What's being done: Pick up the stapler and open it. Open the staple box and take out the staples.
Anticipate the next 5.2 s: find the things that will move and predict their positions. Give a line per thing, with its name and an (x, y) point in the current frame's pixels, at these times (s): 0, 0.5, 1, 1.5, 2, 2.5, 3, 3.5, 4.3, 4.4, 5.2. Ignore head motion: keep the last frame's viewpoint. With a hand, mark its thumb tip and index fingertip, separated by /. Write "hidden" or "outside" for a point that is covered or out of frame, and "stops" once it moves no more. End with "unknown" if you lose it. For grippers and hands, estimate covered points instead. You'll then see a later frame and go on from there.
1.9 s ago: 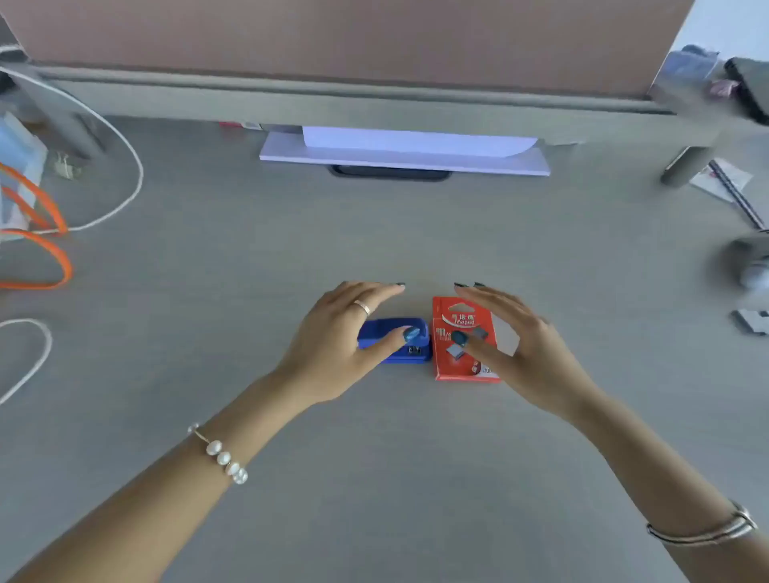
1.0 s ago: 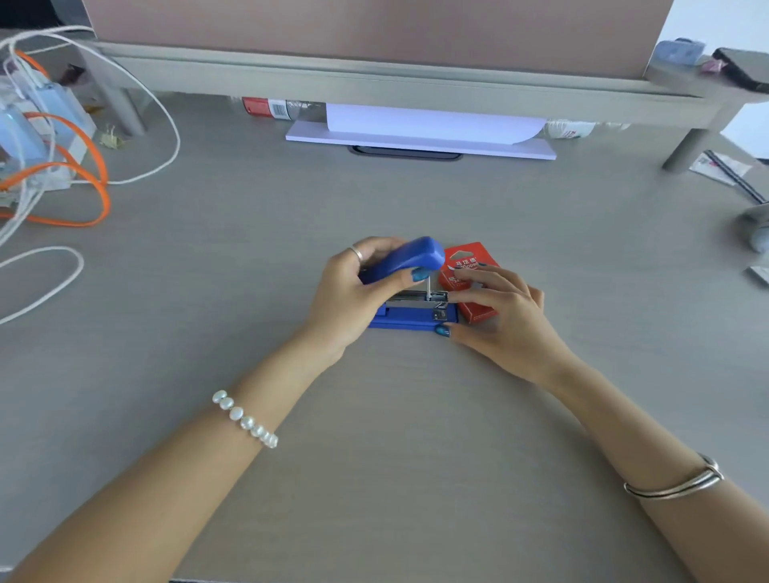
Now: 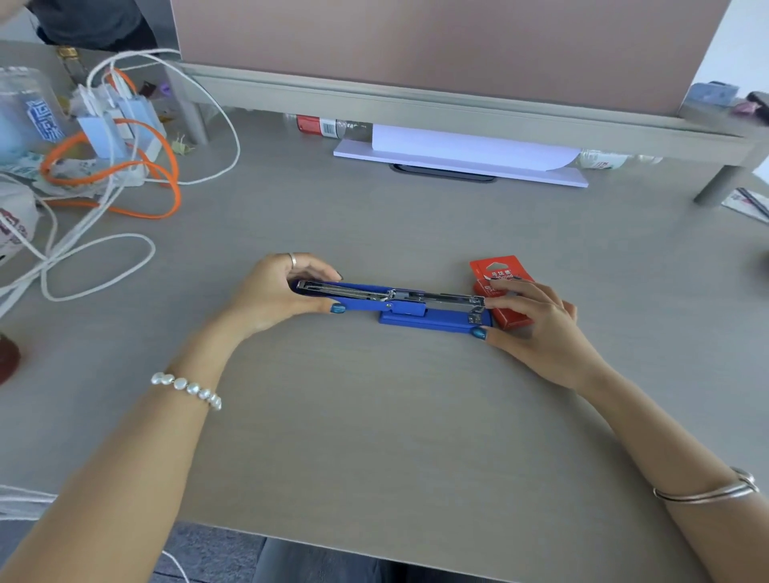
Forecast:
blue stapler: (406, 308) (386, 306) stops
red staple box: (505, 290) (508, 291) (512, 298) (515, 303) (515, 304) (514, 309) (517, 305) (522, 306) (523, 302) (519, 300) (525, 302)
silver strip of staples: hidden hidden hidden hidden hidden hidden hidden (497, 311) (504, 298) (500, 266) (492, 279)
left hand: (344, 311)/(342, 284) (425, 291)/(424, 264) (493, 305)/(510, 278) (494, 299)/(506, 292) (481, 287)/(512, 297) (484, 305)/(469, 323) (488, 315)/(501, 308) (499, 308)/(496, 302) (504, 300)/(511, 290) (507, 270)/(503, 261) (508, 298)/(512, 270)
right hand: (480, 329)/(477, 303) (504, 332)/(504, 282) (541, 298)/(508, 289) (515, 322)/(508, 295) (511, 323)/(508, 310) (512, 322)/(499, 296) (513, 321)/(505, 298) (516, 320)/(509, 298) (515, 318)/(513, 305) (515, 317)/(512, 301) (512, 317)/(502, 293)

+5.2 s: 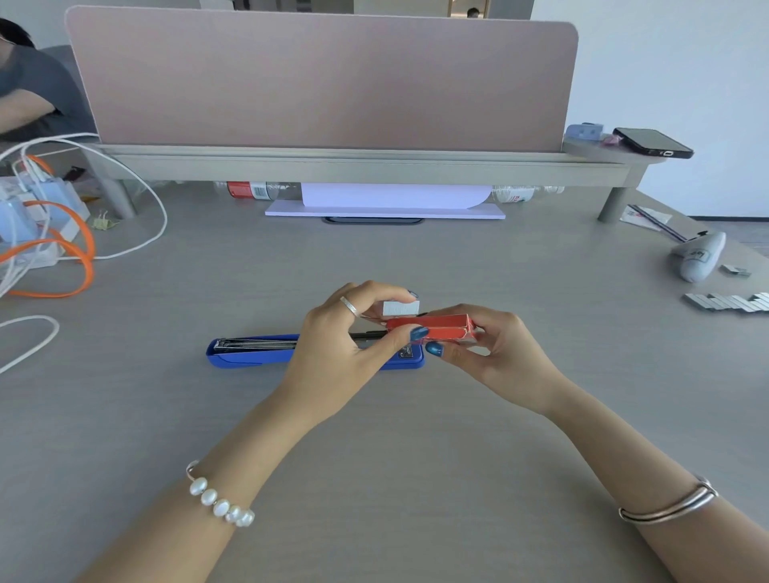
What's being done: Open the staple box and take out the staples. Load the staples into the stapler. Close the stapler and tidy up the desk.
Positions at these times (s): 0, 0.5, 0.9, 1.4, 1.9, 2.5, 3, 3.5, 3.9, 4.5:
blue stapler: (288, 350) (288, 350) (288, 350) (288, 350) (288, 350) (288, 350) (330, 350) (322, 353) (324, 347) (378, 338)
red staple box: (433, 327) (433, 330) (439, 327) (460, 330) (439, 336) stops
silver strip of staples: (400, 309) (405, 317) (399, 310) (345, 284) (380, 315) (406, 315) (393, 333) (391, 336) (391, 336) hidden
left hand: (417, 325)/(414, 296) (425, 332)/(420, 308) (416, 317)/(413, 302) (363, 283)/(358, 275) (393, 319)/(386, 311) (403, 319)/(403, 301) (270, 376)/(284, 317) (250, 357)/(256, 306) (299, 304)/(286, 260) (386, 333)/(398, 304)
right hand: (432, 345)/(418, 322) (432, 346)/(419, 326) (436, 343)/(420, 320) (471, 346)/(456, 320) (434, 343)/(427, 306) (422, 325)/(409, 318) (420, 335)/(400, 330) (417, 342)/(395, 336) (426, 340)/(400, 327) (459, 325)/(436, 330)

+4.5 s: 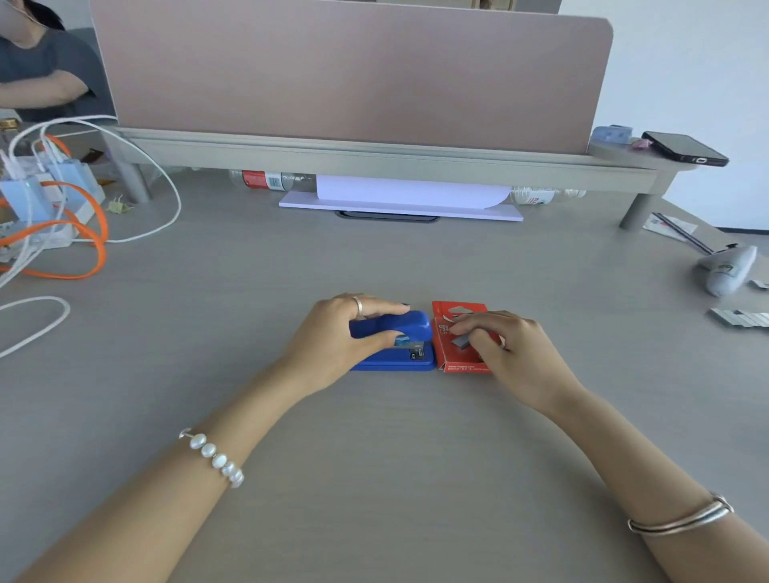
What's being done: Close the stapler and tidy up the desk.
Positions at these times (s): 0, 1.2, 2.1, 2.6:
blue stapler: (392, 340) (388, 331) (388, 212) (388, 214)
red staple box: (463, 337) (468, 331) (444, 219) (436, 221)
left hand: (398, 334)/(412, 305) (380, 343)/(395, 306) (385, 227)/(393, 205) (385, 229)/(392, 208)
right hand: (473, 329)/(449, 332) (460, 368)/(448, 328) (441, 242)/(439, 224) (431, 247)/(429, 228)

